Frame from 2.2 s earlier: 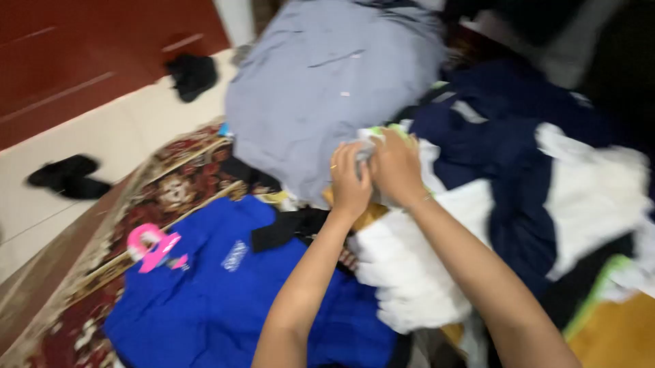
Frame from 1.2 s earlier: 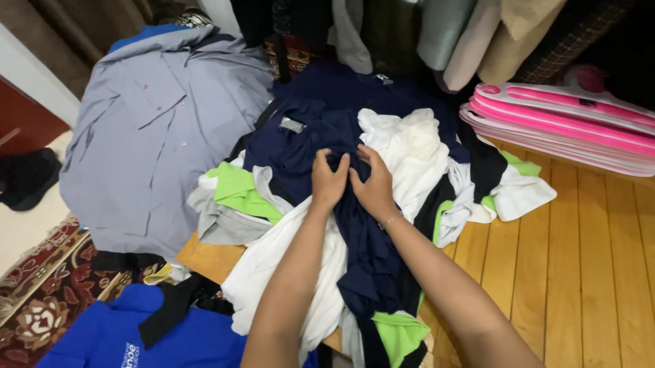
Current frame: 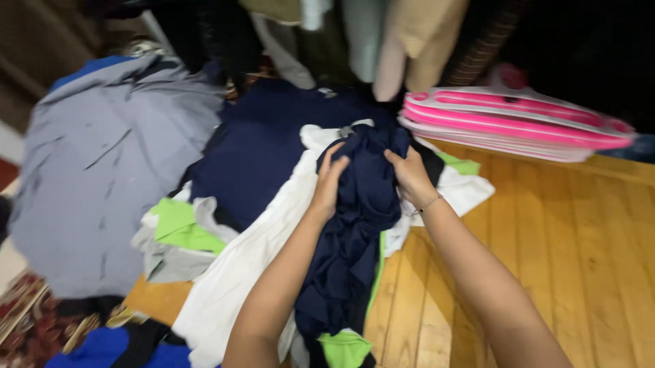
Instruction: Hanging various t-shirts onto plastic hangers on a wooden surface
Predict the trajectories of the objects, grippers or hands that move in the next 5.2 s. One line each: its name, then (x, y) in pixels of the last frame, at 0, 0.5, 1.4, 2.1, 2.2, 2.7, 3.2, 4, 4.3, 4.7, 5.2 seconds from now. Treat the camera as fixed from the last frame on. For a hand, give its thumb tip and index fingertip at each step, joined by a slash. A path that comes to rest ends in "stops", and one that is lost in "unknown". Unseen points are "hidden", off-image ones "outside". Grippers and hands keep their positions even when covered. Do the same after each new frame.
navy t-shirt with white chest lettering: (353, 215) (396, 213) (425, 229) (456, 256) (460, 259) (465, 255) (461, 266) (460, 294) (476, 305) (501, 271) (501, 265)
left hand: (345, 157)/(343, 142) (359, 167)/(351, 144) (342, 152)/(347, 151) (381, 192)/(359, 197) (407, 181)/(402, 178) (407, 172)/(410, 176) (394, 218)/(413, 188) (472, 207)/(495, 192) (485, 237)/(501, 237) (460, 189)/(464, 184) (419, 183)/(410, 183)
right hand: (382, 147)/(386, 141) (556, 183)/(555, 184) (630, 226)/(623, 230) (608, 268)/(620, 274) (596, 241)/(601, 241) (577, 219)/(586, 216) (556, 241)/(572, 228) (493, 268)/(477, 254) (534, 264)/(521, 243) (611, 226)/(610, 218) (602, 219)/(597, 244)

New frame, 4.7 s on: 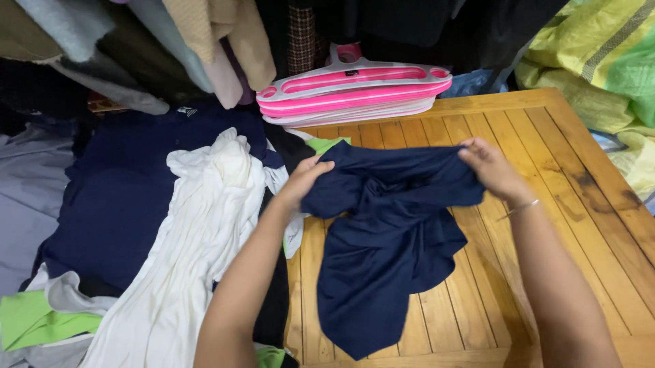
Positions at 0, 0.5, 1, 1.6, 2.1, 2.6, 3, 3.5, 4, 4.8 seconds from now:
navy t-shirt with white chest lettering: (387, 225) (387, 220) (392, 208) (410, 197) (409, 170) (394, 189) (402, 171) (400, 159) (368, 166) (380, 225)
left hand: (334, 164)/(338, 158) (298, 170)/(292, 173) (266, 157)/(276, 156) (299, 163)/(293, 191) (257, 120)/(259, 128) (276, 199)/(280, 205) (233, 152)/(240, 164) (243, 128)/(246, 128) (191, 193)/(190, 217) (307, 229)/(312, 213)
right hand: (460, 154)/(458, 148) (453, 150)/(459, 172) (488, 152)/(478, 156) (503, 161)/(502, 181) (529, 122)/(535, 120) (515, 180)/(506, 179) (569, 157)/(573, 137) (535, 106)/(527, 110) (541, 166)/(543, 170) (432, 220)/(434, 203)

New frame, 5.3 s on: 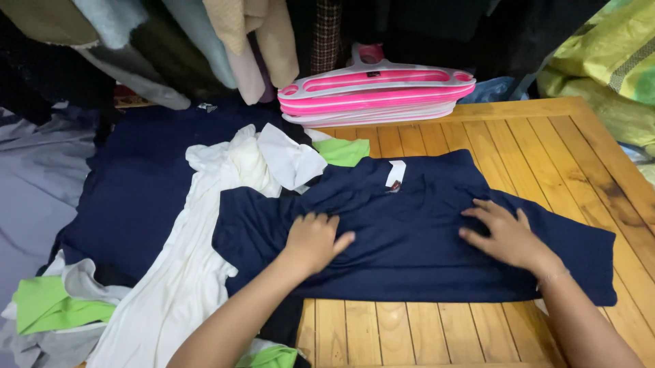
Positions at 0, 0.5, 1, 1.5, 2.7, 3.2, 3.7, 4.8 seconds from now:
navy t-shirt with white chest lettering: (404, 235) (406, 239) (401, 239) (404, 238) (421, 256) (425, 262) stops
white plastic hanger: (374, 71) (374, 71) (377, 93) (436, 148) (463, 168) (460, 174) (456, 182) (425, 182)
left hand: (352, 237)/(335, 220) (356, 174)/(357, 159) (356, 175)/(359, 163) (369, 178)/(369, 174) (381, 198)/(378, 197) (353, 198)/(374, 186) (361, 199)/(379, 183) (368, 220)/(372, 178)
right hand: (461, 232)/(462, 215) (402, 108)/(392, 90) (403, 118)/(392, 108) (453, 164)/(462, 153) (477, 198)/(505, 169) (486, 213)/(509, 168) (482, 223)/(503, 172) (444, 223)/(474, 177)

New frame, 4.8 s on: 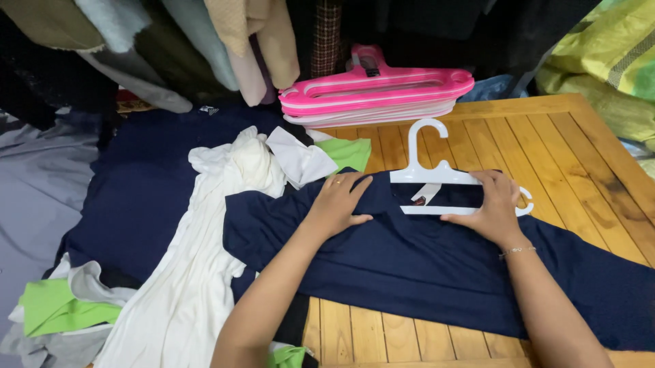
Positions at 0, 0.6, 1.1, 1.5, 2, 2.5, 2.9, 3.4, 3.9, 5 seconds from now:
navy t-shirt with white chest lettering: (425, 258) (420, 254) (417, 252) (416, 250) stops
white plastic hanger: (425, 179) (409, 175) (401, 165) (398, 162) (397, 162) (397, 169) (397, 177) stops
left hand: (368, 217)/(371, 176) (379, 218)/(378, 169) (371, 213)/(368, 164) (369, 213)/(362, 163) (368, 213)/(358, 162) (368, 217)/(357, 166) (362, 223)/(360, 171) stops
right hand: (444, 220)/(473, 174) (427, 216)/(450, 175) (420, 226)/(423, 227) (457, 204)/(457, 206) (471, 213)/(471, 205) (517, 198)/(516, 191) (509, 188)/(511, 184) (527, 190)/(528, 188) (527, 187)/(531, 185) (515, 194)/(515, 191)

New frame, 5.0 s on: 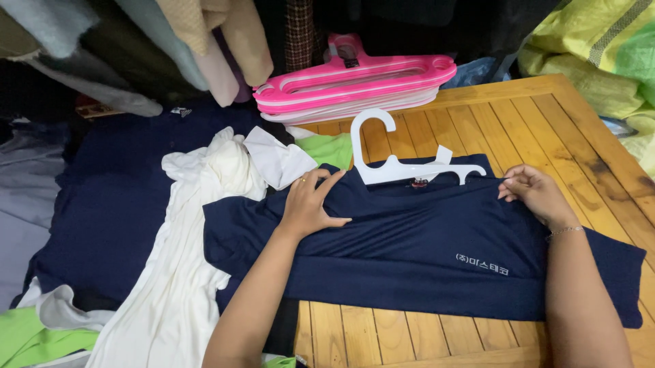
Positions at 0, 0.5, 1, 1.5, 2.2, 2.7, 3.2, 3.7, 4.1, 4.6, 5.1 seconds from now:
navy t-shirt with white chest lettering: (409, 242) (410, 243) (408, 246) (409, 241) (411, 215) (410, 219) (494, 211) (502, 195) (499, 203) (522, 192) (539, 183)
white plastic hanger: (383, 173) (389, 181) (399, 177) (424, 163) (387, 137) (392, 141) (467, 135) (506, 120) (509, 123) (491, 107) (516, 101)
left hand: (350, 220)/(342, 172) (352, 222)/(348, 174) (367, 226)/(363, 170) (352, 209)/(354, 164) (355, 197)/(340, 156) (360, 202)/(345, 157) (441, 197)/(421, 155) (481, 176)/(460, 136) (484, 178)/(462, 138) (467, 156)/(449, 121) (478, 143)/(472, 111)
right hand: (504, 183)/(504, 180) (505, 174)/(507, 173) (428, 179)/(422, 165) (455, 176)/(455, 156) (532, 194)/(555, 177) (503, 194)/(507, 169) (542, 194)/(582, 160) (573, 198)/outside (576, 199)/(612, 182) outside (648, 211)/outside

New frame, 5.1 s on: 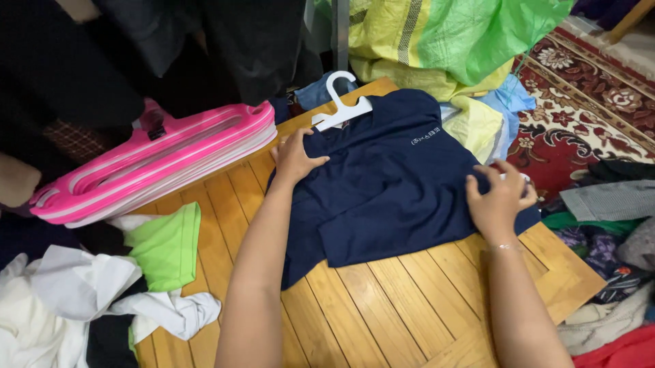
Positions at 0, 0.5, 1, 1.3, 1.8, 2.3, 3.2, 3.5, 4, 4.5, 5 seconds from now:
navy t-shirt with white chest lettering: (387, 182) (381, 172) (369, 166) (372, 160) (372, 158) (377, 165) (372, 167) (373, 164) (372, 163) (389, 191) (407, 232)
left hand: (326, 160)/(311, 131) (375, 187)/(370, 185) (335, 209)/(338, 202) (322, 170)/(310, 151) (312, 175)/(297, 162) (317, 175)/(316, 162) (344, 200)/(351, 168) (359, 218)/(366, 190) (309, 188)/(318, 181) (379, 301)/(382, 284) outside
right hand: (471, 179)/(478, 170) (459, 179)/(467, 186) (434, 195)/(445, 188) (406, 198)/(418, 182) (417, 187)/(413, 187) (417, 200)/(433, 209) (473, 194)/(474, 185) (481, 183)/(478, 179) (512, 201)/(507, 185) (564, 193)/(575, 179) (614, 252)/(628, 234)

